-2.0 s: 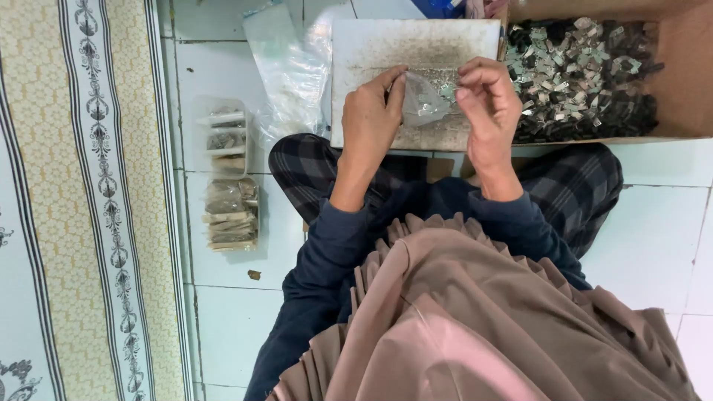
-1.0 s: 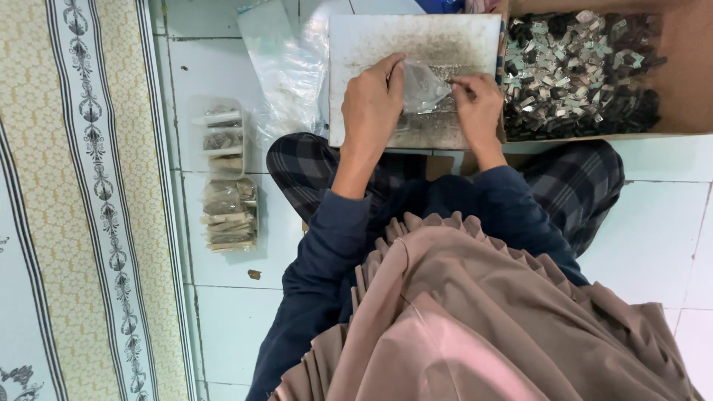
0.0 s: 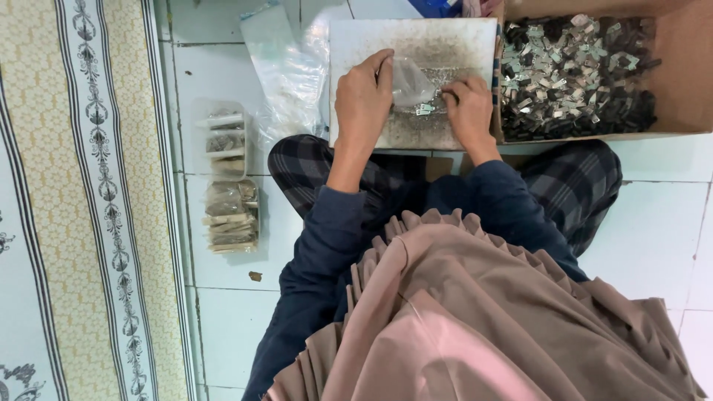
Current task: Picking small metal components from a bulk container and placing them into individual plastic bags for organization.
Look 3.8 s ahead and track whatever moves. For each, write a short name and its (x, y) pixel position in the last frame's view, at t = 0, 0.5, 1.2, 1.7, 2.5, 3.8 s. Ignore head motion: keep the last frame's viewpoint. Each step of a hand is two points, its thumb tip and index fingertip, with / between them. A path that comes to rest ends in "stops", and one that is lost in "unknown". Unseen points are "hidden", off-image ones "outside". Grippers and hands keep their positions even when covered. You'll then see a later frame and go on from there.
small clear plastic bag: (411, 82) (421, 82) (426, 83) (427, 75) (431, 77) (438, 71)
left hand: (388, 64)/(389, 55) (397, 64)/(398, 52) (403, 64)/(406, 51) (395, 53)/(398, 41) (404, 59)/(407, 46) (413, 51)/(416, 37)
right hand: (446, 96)/(445, 91) (447, 96)/(445, 80) (458, 94)/(458, 86) (465, 53)/(463, 41) (472, 59)/(473, 51) (482, 72)/(486, 69)

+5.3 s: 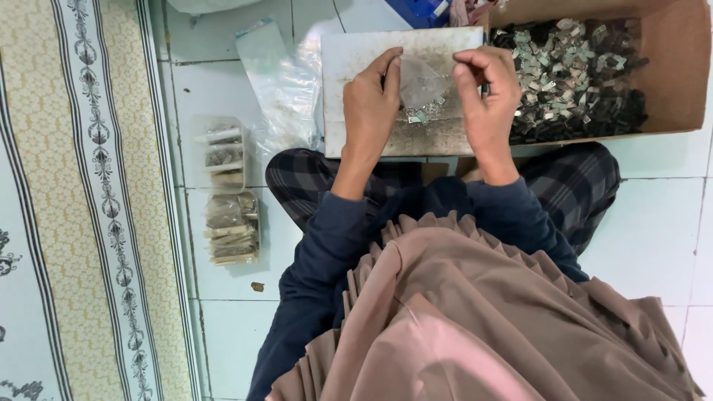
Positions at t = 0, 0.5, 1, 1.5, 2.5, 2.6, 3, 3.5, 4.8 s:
small clear plastic bag: (423, 82) (415, 80) (424, 78) (423, 64) (415, 65) (424, 66) (414, 77) (420, 75) (433, 72)
small metal clip: hidden hidden hidden hidden hidden hidden (437, 99) (428, 71) hidden
left hand: (396, 65)/(398, 50) (388, 64)/(391, 51) (393, 59)/(397, 47) (393, 44)/(396, 25) (388, 46)/(392, 27) (395, 47)/(399, 28) (387, 59)/(392, 45) (396, 55)/(398, 41) (405, 52)/(406, 39)
right hand: (456, 71)/(456, 59) (442, 102)/(445, 95) (460, 59)/(460, 53) (437, 101)/(441, 83) (434, 72)/(437, 60) (421, 101)/(427, 83) (430, 102)/(433, 92) (441, 64)/(440, 51) (462, 62)/(468, 54)

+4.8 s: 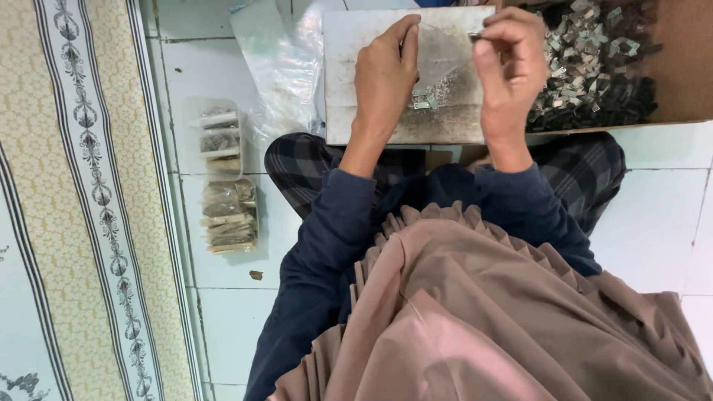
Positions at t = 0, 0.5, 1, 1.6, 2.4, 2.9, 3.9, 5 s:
small clear plastic bag: (443, 56) (458, 40) (441, 46) (448, 48) (424, 57) (419, 57) (416, 122) (413, 121)
small metal clip: (421, 105) (421, 105) (443, 102) hidden hidden hidden hidden hidden
left hand: (415, 34)/(416, 19) (427, 15)/(431, 7) (414, 24)/(417, 6) (418, 26)/(422, 13) (395, 33)/(401, 21) (389, 30)/(395, 15) (415, 112)/(419, 84) (401, 126)/(393, 95)
right hand: (478, 45)/(484, 36) (437, 100)/(440, 82) (447, 108)/(447, 103) (480, 34)/(478, 15) (443, 80)/(446, 76) (447, 91)/(452, 21) (420, 135)/(416, 127) (434, 91)/(415, 73)

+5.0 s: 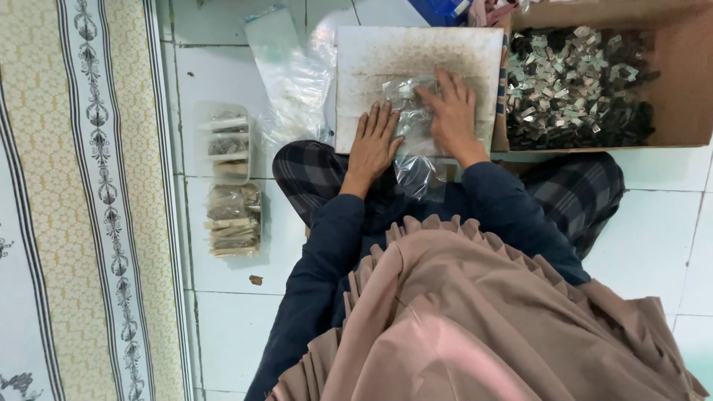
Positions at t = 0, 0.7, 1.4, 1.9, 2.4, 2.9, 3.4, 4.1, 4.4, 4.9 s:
small clear plastic bag: (414, 134) (417, 132) (413, 128) (416, 113) (411, 114) (409, 116) (411, 114) (417, 113) (411, 105) (413, 106)
left hand: (402, 138)/(395, 109) (403, 136)/(395, 109) (394, 133)/(384, 124) (398, 107)/(387, 91) (387, 120)/(387, 102) (405, 141)/(403, 106) (387, 151)/(410, 136) (405, 149)/(415, 139) stops
right hand: (435, 106)/(417, 88) (432, 92)/(435, 67) (423, 126)/(438, 123) (429, 93)/(441, 72) (436, 119)/(433, 96) (420, 131)/(422, 100) (434, 155)/(416, 140) (438, 155)/(438, 134) (397, 150)/(408, 146) (452, 153)/(450, 107)

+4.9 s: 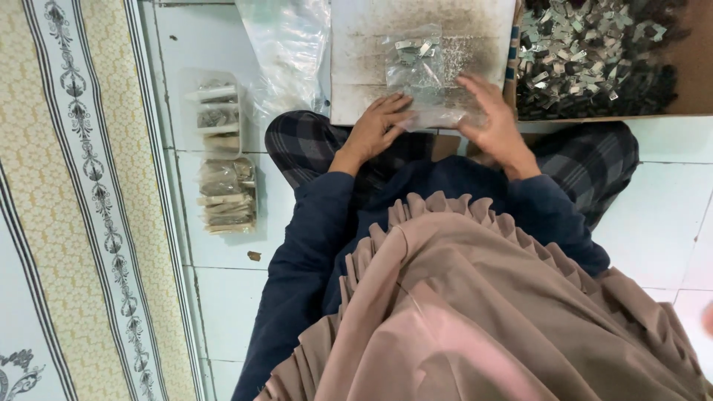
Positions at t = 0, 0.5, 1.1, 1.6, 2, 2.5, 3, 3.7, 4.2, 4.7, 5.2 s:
left hand: (405, 125)/(416, 113) (395, 114)/(388, 86) (422, 130)/(412, 87) (411, 117)/(413, 107) (418, 117)/(415, 110) (401, 92)/(398, 91) (412, 106)/(415, 89) (411, 104)/(414, 95) (403, 105)/(403, 96) (393, 101)/(399, 92) (394, 104)/(398, 93)
right hand: (458, 129)/(457, 78) (433, 99)/(440, 68) (435, 98)/(436, 67) (415, 124)/(421, 92) (428, 112)/(425, 101) (435, 89)/(441, 81) (440, 83)/(444, 68) (418, 109)/(421, 89) (429, 96)/(432, 91) (439, 88)/(432, 81) (439, 89)/(432, 86)

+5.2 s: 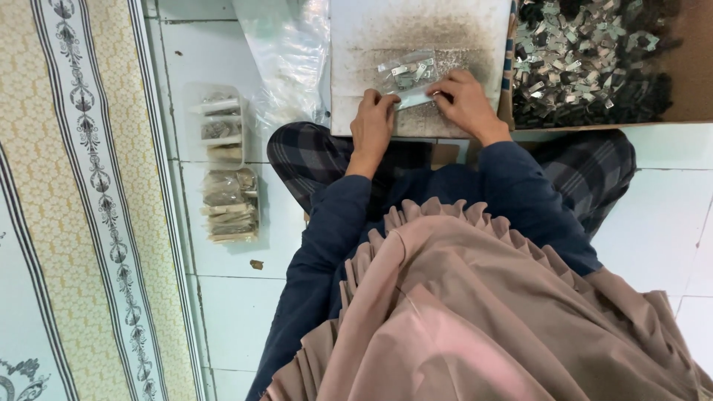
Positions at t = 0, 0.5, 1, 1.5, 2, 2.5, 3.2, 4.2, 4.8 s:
left hand: (392, 111)/(395, 101) (392, 109)/(389, 105) (391, 104)/(383, 99) (397, 111)/(392, 96) (390, 101)/(383, 99) (387, 107)/(403, 90) (389, 100)/(399, 87) stops
right hand: (436, 96)/(429, 94) (433, 93)/(434, 91) (434, 92)/(435, 86) (433, 98)/(430, 86) (431, 83)/(437, 83) (431, 82)/(442, 79) outside outside (426, 70)/(427, 68)

